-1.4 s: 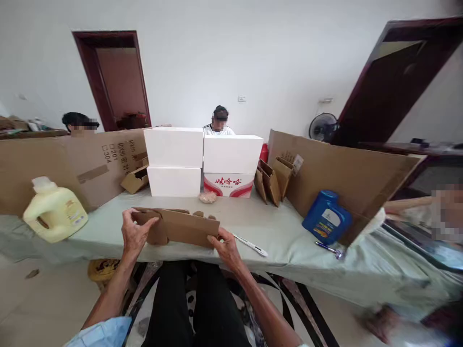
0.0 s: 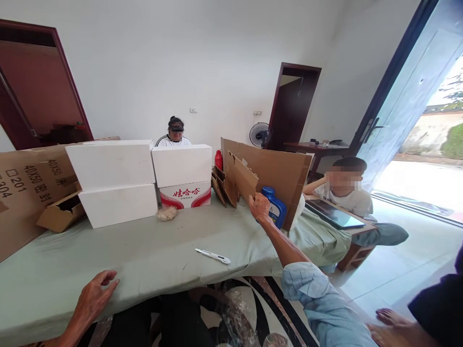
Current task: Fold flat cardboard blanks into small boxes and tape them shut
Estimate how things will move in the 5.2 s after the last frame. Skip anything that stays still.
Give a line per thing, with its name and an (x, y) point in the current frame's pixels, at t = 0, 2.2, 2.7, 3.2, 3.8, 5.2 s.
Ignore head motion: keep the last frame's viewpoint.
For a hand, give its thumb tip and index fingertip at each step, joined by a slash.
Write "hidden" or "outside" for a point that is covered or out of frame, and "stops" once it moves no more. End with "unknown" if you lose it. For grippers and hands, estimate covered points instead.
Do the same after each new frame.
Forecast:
small brown cardboard box: (243, 179) hidden hidden (230, 175) stops
small brown cardboard box: (61, 214) (61, 214) (54, 210) (82, 248) (146, 265) (158, 262)
white utility knife: (213, 256) (213, 256) (213, 256) (207, 232) (205, 236) (205, 236)
left hand: (116, 277)/(116, 276) (74, 211)/(72, 197) (45, 229)/(48, 229) (35, 283)/(37, 289) (97, 280)/(87, 291) (98, 309)/(124, 280)

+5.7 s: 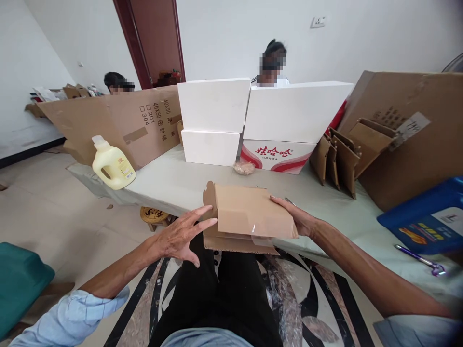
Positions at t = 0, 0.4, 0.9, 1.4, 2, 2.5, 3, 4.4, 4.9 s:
small brown cardboard box: (247, 218) (239, 223) (230, 208) (220, 206) (221, 207) (224, 207) (230, 214) (212, 194) (211, 196)
left hand: (198, 264)/(215, 220) (203, 229)/(214, 214) (207, 232)/(206, 198) (205, 225)/(203, 193) (208, 215)/(205, 185) (210, 214)/(215, 190) (214, 223)/(219, 196) (194, 211)/(200, 186) unknown

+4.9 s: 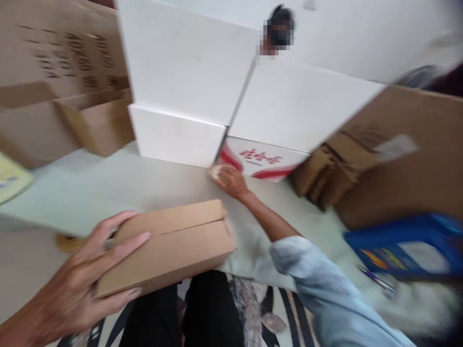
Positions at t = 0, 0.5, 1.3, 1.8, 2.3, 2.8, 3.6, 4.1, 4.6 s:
small brown cardboard box: (172, 244) (168, 248) (176, 242) (167, 238) (170, 256) (168, 284) (170, 270) (188, 239) (173, 238)
right hand: (215, 177)/(215, 177) (213, 180)/(216, 171) (217, 178)/(219, 167) unknown

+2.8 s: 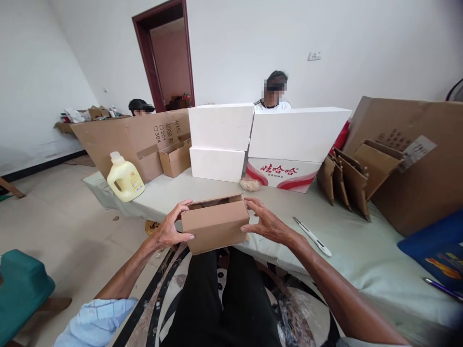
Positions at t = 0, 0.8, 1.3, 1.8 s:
small brown cardboard box: (215, 224) (216, 218) (224, 210) (216, 211)
left hand: (194, 235)/(191, 214) (190, 241)/(194, 217) (200, 203)/(191, 189) (200, 196)/(188, 184)
right hand: (239, 226)/(236, 202) (246, 229)/(237, 212) (247, 214)/(252, 206) (250, 231)/(258, 238)

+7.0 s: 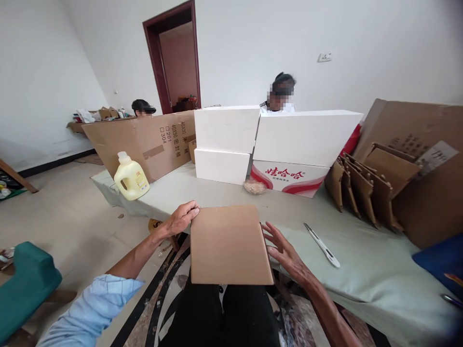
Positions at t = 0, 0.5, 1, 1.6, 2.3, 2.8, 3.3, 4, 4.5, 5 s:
small brown cardboard box: (229, 243) (245, 237) (235, 226) (232, 227) (231, 228) (231, 229) (231, 229) (229, 229) (230, 228) (225, 225)
white utility knife: (323, 246) (323, 246) (323, 246) (315, 238) (242, 233) (237, 235) (242, 231) (238, 231) (265, 225) (288, 219)
left hand: (200, 210)/(196, 216) (216, 213)/(212, 212) (214, 246)/(203, 206) (208, 246)/(202, 207) (212, 248)/(205, 208) (213, 248)/(206, 209) (213, 249)/(206, 210) (211, 249)/(207, 212) (209, 249)/(212, 225) (204, 247)/(207, 225)
right hand: (268, 244)/(265, 222) (276, 230)/(270, 233) (263, 215)/(264, 232) (309, 238)/(315, 245) (252, 236)/(250, 236) (252, 239)/(251, 240) (251, 232)/(251, 232) (255, 230)/(250, 236) (262, 224)/(256, 234) unknown

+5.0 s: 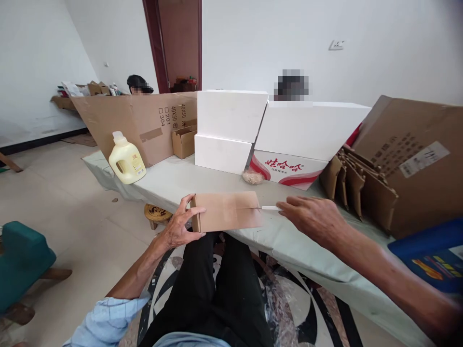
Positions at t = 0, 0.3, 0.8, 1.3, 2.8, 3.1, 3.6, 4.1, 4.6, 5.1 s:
small brown cardboard box: (226, 211) (231, 207) (233, 213) (231, 217) (228, 206) (228, 204) (233, 204) (236, 211) (231, 212) (229, 217)
white utility knife: (288, 208) (299, 206) (316, 239) stops
left hand: (204, 231)/(209, 210) (205, 229)/(207, 203) (208, 236)/(205, 195) (207, 215)/(212, 200) (194, 203)/(207, 202) (191, 210)/(201, 198) (199, 205)/(193, 190) (211, 197)/(196, 182) (210, 204)/(196, 187) (202, 202)/(193, 182)

